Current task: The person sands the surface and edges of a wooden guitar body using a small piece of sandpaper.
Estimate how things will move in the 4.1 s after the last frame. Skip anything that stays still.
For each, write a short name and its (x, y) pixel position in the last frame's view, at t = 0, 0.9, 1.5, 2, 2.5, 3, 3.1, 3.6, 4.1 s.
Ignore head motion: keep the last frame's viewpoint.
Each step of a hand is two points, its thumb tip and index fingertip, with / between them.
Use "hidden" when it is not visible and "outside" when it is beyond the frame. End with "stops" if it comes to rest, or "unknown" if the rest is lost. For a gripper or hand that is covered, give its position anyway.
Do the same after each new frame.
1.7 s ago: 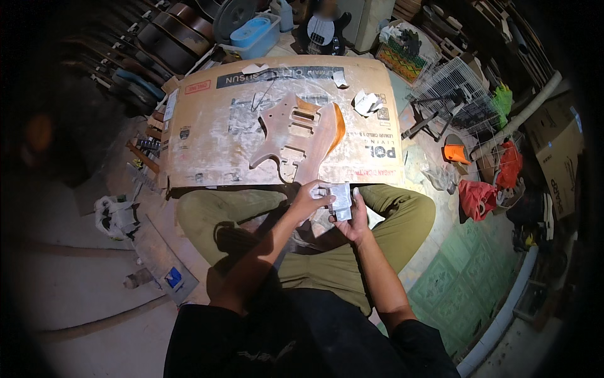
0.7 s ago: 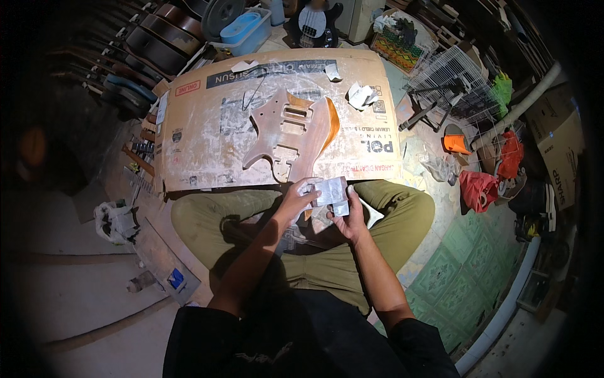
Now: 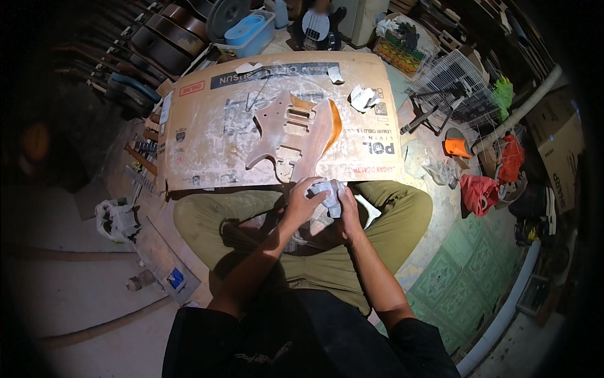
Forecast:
small folded gray sandpaper: (330, 196) (333, 199) (335, 191) (338, 191) (335, 189) (336, 190) (334, 189) (330, 194) (342, 188)
left hand: (326, 194)/(321, 181) (328, 195)/(322, 184) (331, 196)/(329, 186) (334, 200)/(330, 191) (330, 194)/(329, 189) (331, 194)/(328, 190) (330, 195)/(326, 189) (325, 190)/(326, 183) (300, 168)/(300, 152)
right hand: (339, 190)/(333, 183) (341, 193)/(332, 186) (338, 197)/(342, 180) (342, 197)/(345, 182) (339, 194)/(343, 180) (338, 195)/(342, 182) (337, 196)/(341, 182) (324, 203)/(341, 178) (335, 194)/(346, 175)

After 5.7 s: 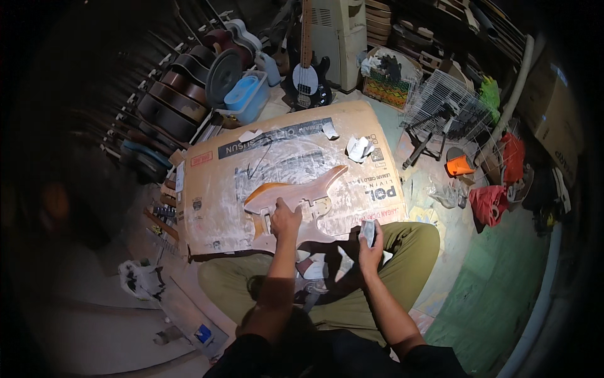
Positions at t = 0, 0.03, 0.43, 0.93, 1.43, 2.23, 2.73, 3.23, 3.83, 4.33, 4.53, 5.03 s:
wooden guitar body: (294, 210) (295, 210) (297, 219) (300, 227) stops
small folded gray sandpaper: (368, 232) (367, 232) (358, 231) (329, 186) (324, 182) (330, 162) (318, 180) (332, 158) (334, 159) (326, 176) (329, 176) (338, 158)
left hand: (299, 209)/(279, 203) (300, 210)/(280, 205) (287, 209)/(271, 202) (285, 204)/(274, 207) (282, 206)/(273, 211) stops
right hand: (361, 236)/(375, 222) (360, 237)/(374, 222) (355, 236)/(364, 219) (334, 196)/(329, 179) (322, 194)/(321, 180) (329, 176)/(326, 166) (322, 186)/(316, 174) (333, 173)/(329, 162) (334, 174)/(332, 164) (331, 181)/(327, 173) (332, 181)/(331, 173) (340, 172)/(336, 161)

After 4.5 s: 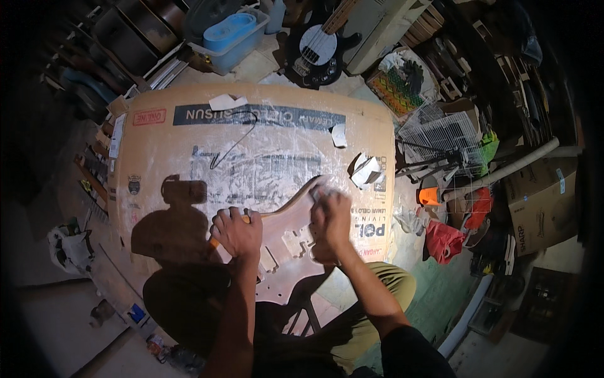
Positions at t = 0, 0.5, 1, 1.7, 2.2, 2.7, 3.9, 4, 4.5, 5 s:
small folded gray sandpaper: (321, 192) (338, 172) (313, 194) (338, 173) (309, 198) (333, 175) (339, 174) (320, 191) (340, 173) (317, 192)
right hand: (323, 200)/(324, 189) (335, 190)/(335, 175) (317, 201)/(318, 190) (324, 189)/(326, 173) (312, 203)/(313, 189) (328, 190)/(329, 178) (333, 187)/(337, 175) (326, 200)/(327, 187) (334, 189)/(337, 177) (326, 198)/(326, 186)

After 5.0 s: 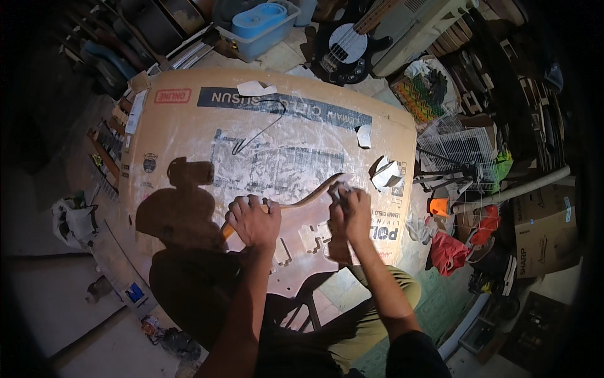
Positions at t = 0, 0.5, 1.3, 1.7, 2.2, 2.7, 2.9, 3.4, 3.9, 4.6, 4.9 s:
wooden guitar body: (291, 243) (292, 243) (292, 242) (293, 242) (292, 243) (292, 243) (294, 243) (290, 242) (291, 242) (287, 238) (283, 231)
small folded gray sandpaper: (338, 190) (339, 190) (351, 169) (353, 170) (334, 197) (342, 189) (361, 175) (377, 163) (351, 174) (380, 167) (352, 253)
right hand: (346, 197)/(348, 184) (341, 202)/(343, 190) (342, 188)/(346, 173) (343, 187)/(349, 175) (339, 203)/(342, 192) (343, 198)/(346, 190) (354, 193)/(356, 183) (374, 175)/(381, 158) (338, 195)/(343, 185) (374, 179)/(381, 163) (347, 260)/(358, 246)

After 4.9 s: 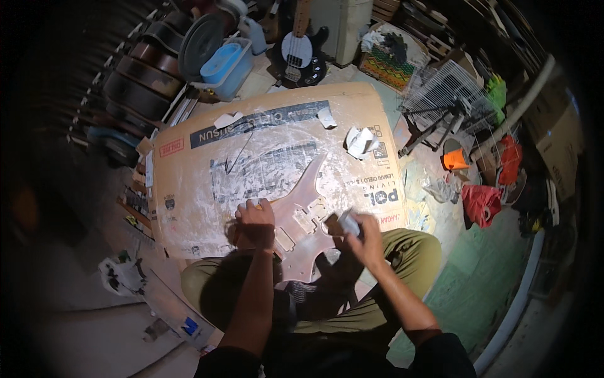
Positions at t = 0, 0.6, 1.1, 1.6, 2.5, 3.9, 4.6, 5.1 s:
wooden guitar body: (291, 227) (282, 220) (276, 224) (280, 217) (285, 220) (281, 224) (280, 228) (283, 224)
small folded gray sandpaper: (349, 224) hidden hidden (315, 253) (321, 250) (323, 251) (322, 251) (344, 232)
left hand: (261, 202)/(252, 205) (350, 194)/(336, 173) (324, 175)/(289, 170) (300, 199)/(280, 181) (259, 225)/(238, 211) (246, 240)/(233, 224) (232, 239)/(228, 232) (310, 252)/(290, 226)
right hand: (348, 233)/(351, 216) (311, 265)/(312, 254) (308, 266)/(310, 249) (315, 265)/(314, 249) (321, 258)/(320, 242) (323, 259)/(323, 241) (322, 259)/(323, 241) (338, 239)/(344, 223)

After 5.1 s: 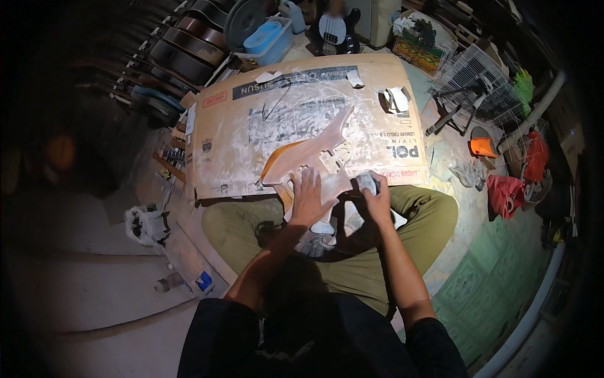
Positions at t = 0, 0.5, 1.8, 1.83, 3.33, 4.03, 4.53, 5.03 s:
small folded gray sandpaper: (366, 183) (386, 176) (384, 173) (385, 173) (391, 174) stops
left hand: (333, 200)/(316, 173) (335, 192)/(314, 168) (296, 176)/(281, 158) (287, 171)/(270, 155) (347, 189)/(339, 167) (303, 169)/(281, 151) (346, 215)/(336, 184) (335, 205)/(326, 175)
right hand: (360, 189)/(367, 174) (381, 177)/(392, 168) (381, 176)/(392, 166) (380, 176)/(391, 166) (384, 174)/(396, 167) stops

